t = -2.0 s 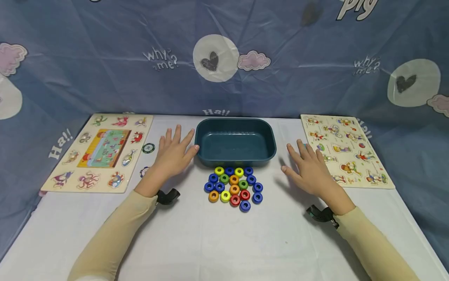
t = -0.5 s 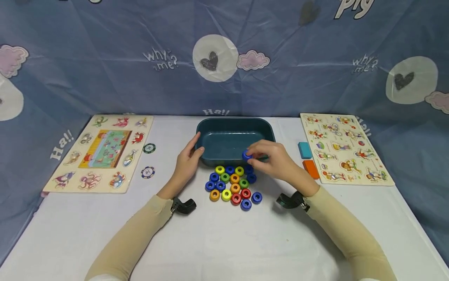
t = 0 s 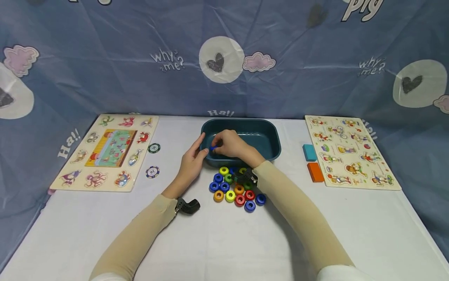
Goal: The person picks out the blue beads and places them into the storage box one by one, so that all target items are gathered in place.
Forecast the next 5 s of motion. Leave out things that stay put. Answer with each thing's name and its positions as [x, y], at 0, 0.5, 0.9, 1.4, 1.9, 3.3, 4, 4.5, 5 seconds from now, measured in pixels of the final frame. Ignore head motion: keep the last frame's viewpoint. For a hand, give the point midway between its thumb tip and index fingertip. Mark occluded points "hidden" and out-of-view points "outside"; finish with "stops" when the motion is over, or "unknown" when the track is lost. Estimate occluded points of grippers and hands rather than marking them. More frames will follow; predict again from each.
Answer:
blue bead: [261, 199] [261, 199] [261, 199] [261, 199] [261, 193] [218, 152] stops
right hand: [208, 150] [208, 148] [244, 165] [255, 203] [256, 197] [210, 153] [205, 169] [211, 187] [210, 189]

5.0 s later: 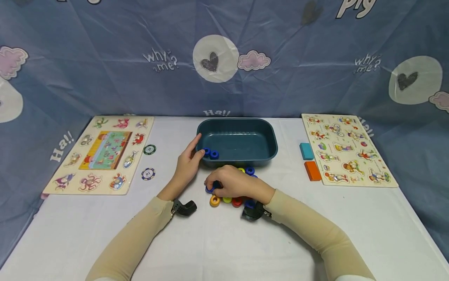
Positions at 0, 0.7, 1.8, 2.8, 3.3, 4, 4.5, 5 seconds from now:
blue bead: [210, 189] [214, 150] [218, 149] stops
blue bead: [215, 179] [215, 179] [215, 179] [214, 180] [213, 180] [213, 182] [212, 182] [217, 144]
right hand: [206, 190] [208, 152] [214, 147] [207, 180] [208, 185] [209, 186] [208, 185] [212, 149]

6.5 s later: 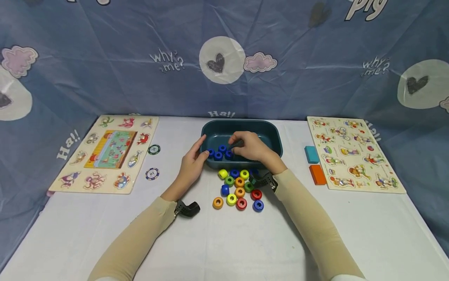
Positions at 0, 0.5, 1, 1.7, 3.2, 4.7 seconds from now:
blue bead: [224, 190] [224, 190] [225, 189] [224, 189] [233, 148] [233, 149]
right hand: [226, 148] [217, 184] [215, 193] [214, 193] [232, 148] [228, 179]

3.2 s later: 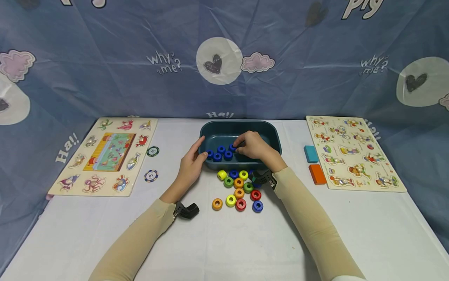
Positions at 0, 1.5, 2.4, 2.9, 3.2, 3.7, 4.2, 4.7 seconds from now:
blue bead: [234, 174] [234, 176] [229, 181] [228, 181] [229, 179] [230, 177] [242, 145] [238, 155]
right hand: [230, 149] [227, 180] [225, 184] [224, 183] [222, 181] [222, 178] [235, 148] [235, 155]

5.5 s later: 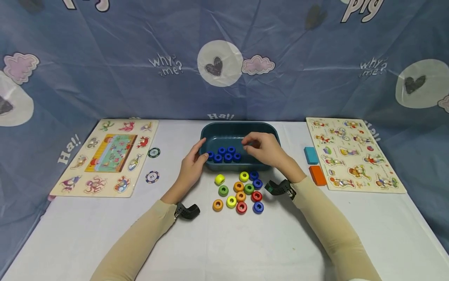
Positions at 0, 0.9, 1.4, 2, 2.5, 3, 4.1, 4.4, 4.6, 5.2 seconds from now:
blue bead: [257, 183] [256, 184] [260, 172] [244, 148] [241, 150] stops
right hand: [239, 148] [252, 188] [256, 177] [238, 149] [239, 150] [240, 144] [251, 184] [249, 182] stops

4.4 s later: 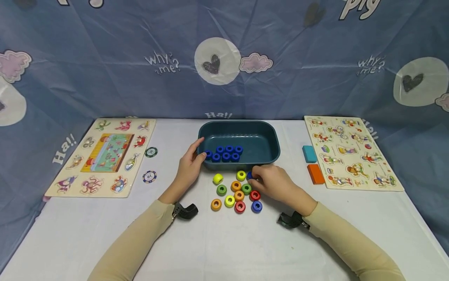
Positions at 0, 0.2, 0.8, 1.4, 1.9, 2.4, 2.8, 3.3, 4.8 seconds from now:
blue bead: [250, 176] [251, 176] [251, 175] [244, 150] [244, 155] stops
blue bead: [256, 207] [256, 207] [256, 207] [256, 207] [256, 207] [256, 207] [256, 207] [255, 207] [251, 142]
right hand: [247, 181] [247, 181] [246, 180] [239, 149] [240, 155] [239, 157] [240, 153] [248, 200] [243, 146]

